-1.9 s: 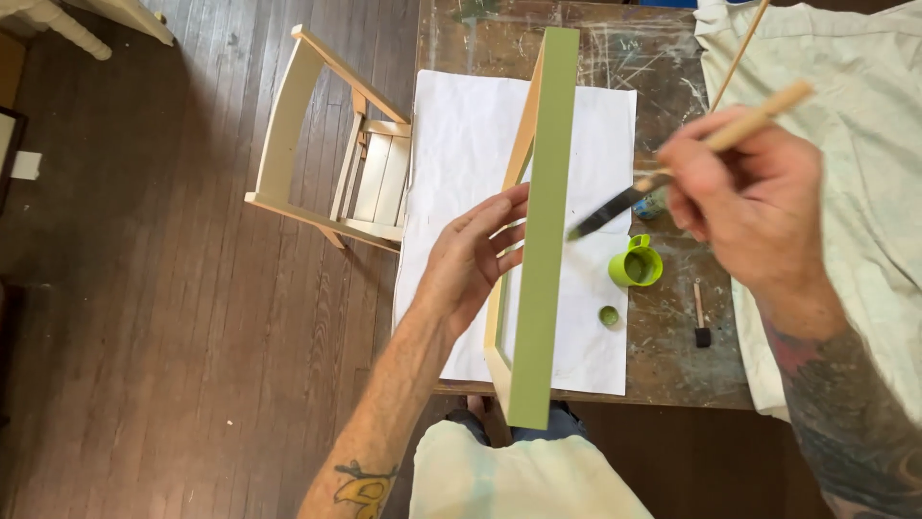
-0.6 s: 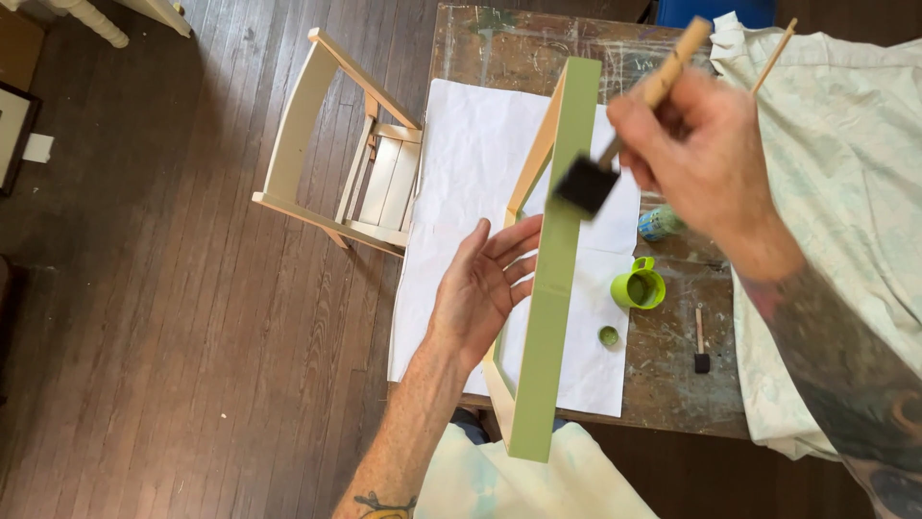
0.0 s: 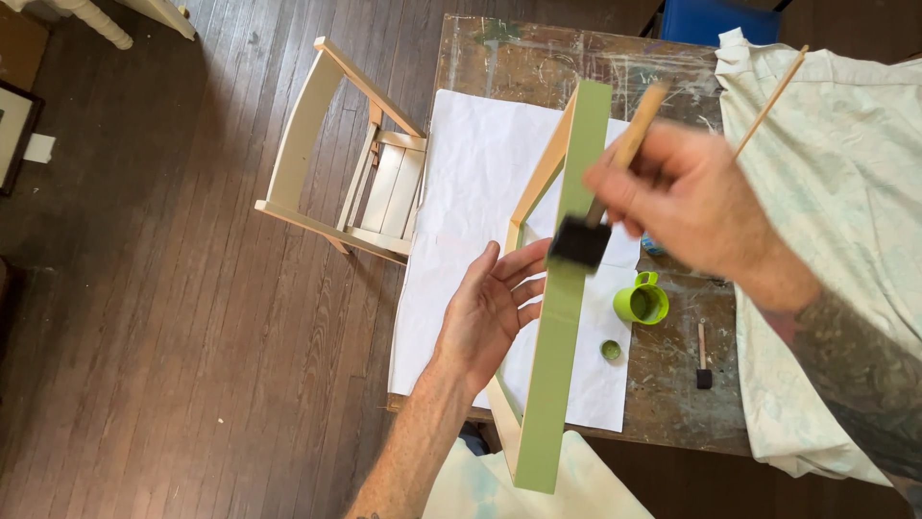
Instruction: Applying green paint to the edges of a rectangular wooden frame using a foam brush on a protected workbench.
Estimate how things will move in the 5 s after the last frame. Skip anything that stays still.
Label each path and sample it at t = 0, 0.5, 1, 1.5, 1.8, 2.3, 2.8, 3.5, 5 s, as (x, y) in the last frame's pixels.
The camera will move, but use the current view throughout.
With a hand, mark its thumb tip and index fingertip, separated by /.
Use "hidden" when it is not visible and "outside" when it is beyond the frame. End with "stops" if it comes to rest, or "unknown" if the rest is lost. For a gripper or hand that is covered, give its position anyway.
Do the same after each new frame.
large foam brush: (605, 195) (670, 90) (637, 155) (605, 173) (624, 111) (628, 72) (611, 94) (607, 98) (638, 14)
right hand: (595, 182)/(600, 180) (681, 28)/(689, 51) (632, 129)/(624, 151) (595, 158)/(589, 172) (622, 78)/(616, 101) (619, 39)/(621, 72) (589, 78)/(608, 110) (587, 80)/(602, 108) outside

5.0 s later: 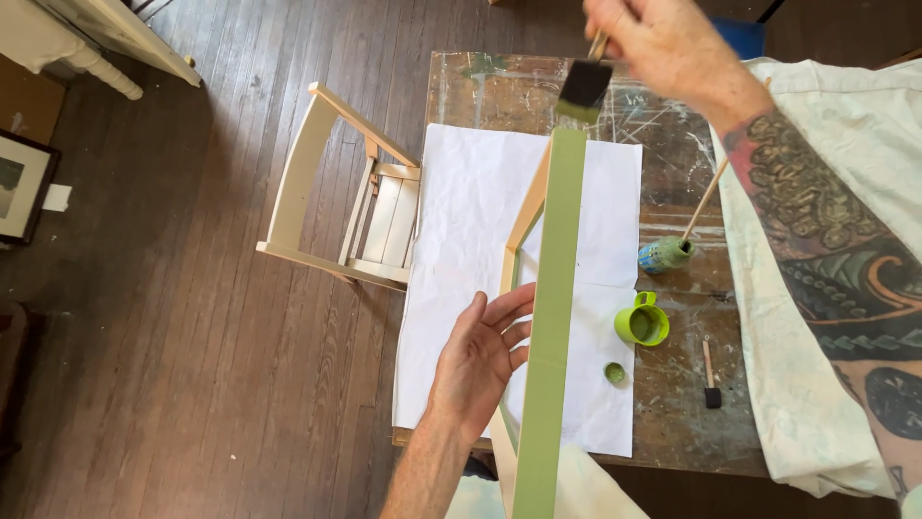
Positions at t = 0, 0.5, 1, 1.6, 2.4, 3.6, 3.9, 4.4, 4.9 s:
green-painted wooden frame: (552, 317) (548, 322) (548, 329) (545, 328) (540, 330) (534, 331) (539, 328) stops
large foam brush: (595, 58) (598, 112) (602, 140) (597, 163) (568, 290) (550, 287) (570, 198) (547, 375) (550, 422)
left hand: (482, 297)/(534, 292) (479, 293)/(535, 289) (479, 294)/(536, 287) (478, 291)/(534, 285) (474, 286)/(531, 282) (460, 283)/(525, 282) (466, 286)/(529, 282) (461, 281)/(530, 280) (457, 283)/(525, 283)
right hand: (588, 4)/(591, 44) (594, 107)/(619, 126) (587, 142)/(591, 133) (587, 168)/(598, 175) (557, 303)/(561, 281) (546, 293)/(541, 290) (564, 183)/(566, 209) (548, 383)/(571, 392) (523, 446)/(529, 410)

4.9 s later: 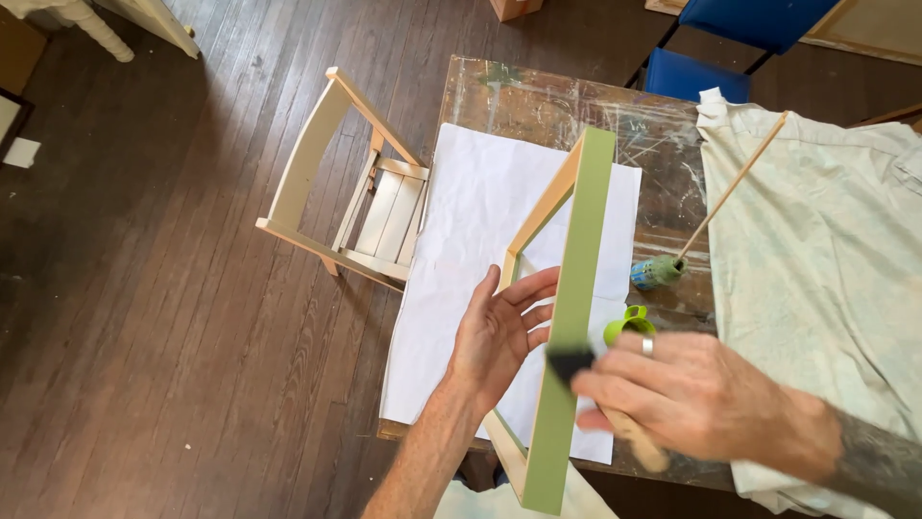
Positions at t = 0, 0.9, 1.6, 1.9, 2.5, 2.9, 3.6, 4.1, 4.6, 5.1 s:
green-painted wooden frame: (571, 314) (555, 303) (539, 272) (526, 282) (539, 308) (560, 303) (554, 301) (556, 302) stops
large foam brush: (602, 399) (723, 306) (637, 335) (674, 349) (750, 361) (601, 377) (610, 334) (570, 482) (591, 322) (618, 264)
left hand: (498, 269)/(561, 276) (500, 278)/(541, 275) (477, 307)/(519, 298) (469, 336)/(503, 319) (484, 360)/(521, 338) (494, 347)/(546, 340) (483, 343)/(540, 337) stops
right hand: (574, 422)/(582, 387) (720, 301)/(720, 298) (633, 324)/(634, 330) (695, 347)/(680, 347) (775, 351)/(753, 348) (585, 367)/(595, 375) (584, 329)/(594, 327) (555, 490)/(556, 456) (583, 336)/(584, 320) (597, 264)/(611, 261)

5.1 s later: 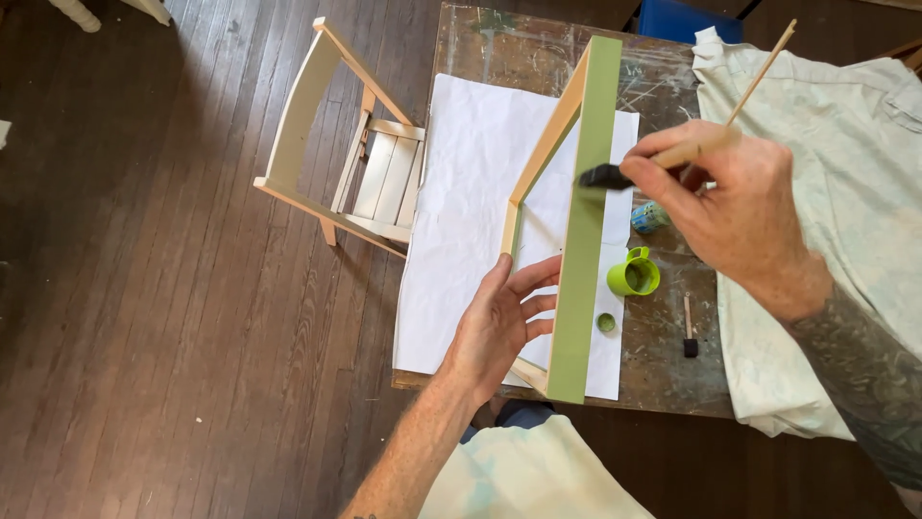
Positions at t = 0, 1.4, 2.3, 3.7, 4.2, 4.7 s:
large foam brush: (648, 164) (625, 398) (612, 478) (627, 455) (651, 394) (616, 481)
right hand: (628, 165)/(641, 162) (609, 414)/(609, 371) (593, 493)/(598, 457) (601, 479)/(606, 438) (626, 401)/(630, 364) outside/(607, 474)

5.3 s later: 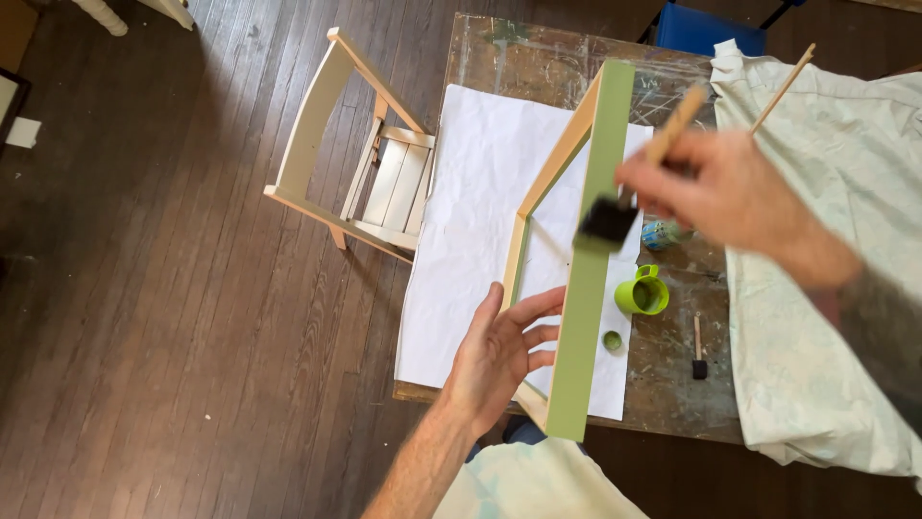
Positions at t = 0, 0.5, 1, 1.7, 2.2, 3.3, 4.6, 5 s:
green-painted wooden frame: (589, 257) (590, 248) (592, 251) (595, 257) (594, 255) (585, 247) (569, 230) (560, 190)
large foam brush: (638, 173) (650, 7) (655, 24) (675, 17) (669, 54) (730, 361) (585, 380) (703, 335)
left hand: (500, 288)/(572, 293) (493, 286)/(567, 295) (496, 287)/(569, 296) (499, 292)/(572, 302) (499, 292)/(573, 301) (492, 283)/(560, 287) (503, 402)/(512, 375) (518, 348)/(526, 340)
right hand: (627, 172)/(626, 189) outside/(665, 5) outside/(656, 29) outside/(679, 5) (652, 45)/(664, 57) (731, 372)/(717, 353) (522, 408)/(570, 381) (707, 361)/(683, 345)

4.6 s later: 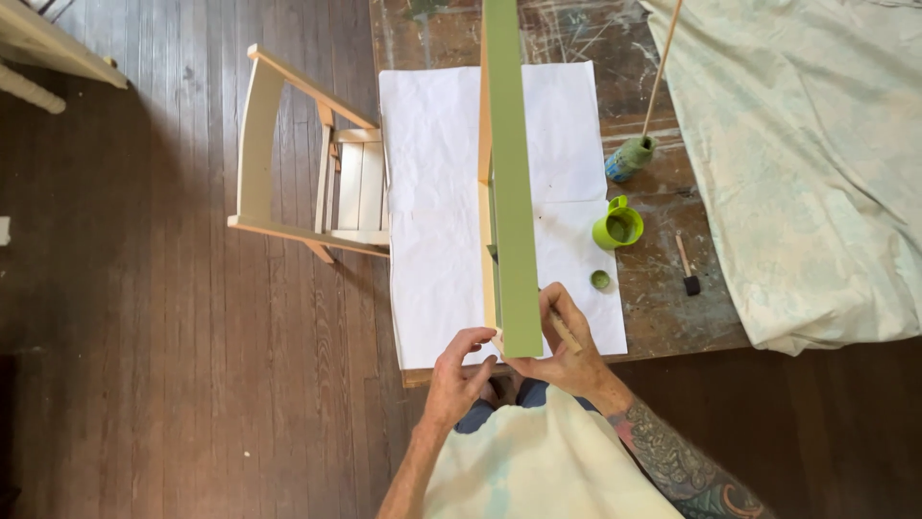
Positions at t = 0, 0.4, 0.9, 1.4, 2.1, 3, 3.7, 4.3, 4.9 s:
green-painted wooden frame: (510, 180) (492, 145) (463, 102) (475, 152) (492, 176) (492, 185) (494, 202) (495, 197) (495, 191)
large foam brush: (553, 317) (659, 246) (635, 214) (620, 223) (621, 222) (632, 214) (635, 173) (502, 119) (496, 101)
left hand: (495, 361)/(496, 334) (491, 306)/(496, 296) (456, 156)/(453, 124) (466, 165)/(460, 147) (483, 184)/(480, 171) (485, 207)/(472, 186) (487, 221)/(478, 204) stops
right hand: (501, 359)/(539, 322) (666, 270)/(646, 262) (637, 208)/(637, 213) (616, 218)/(618, 220) (617, 218)/(617, 221) (628, 210)/(629, 213) (653, 169)/(642, 163) (490, 108)/(505, 122) (482, 94)/(498, 107)

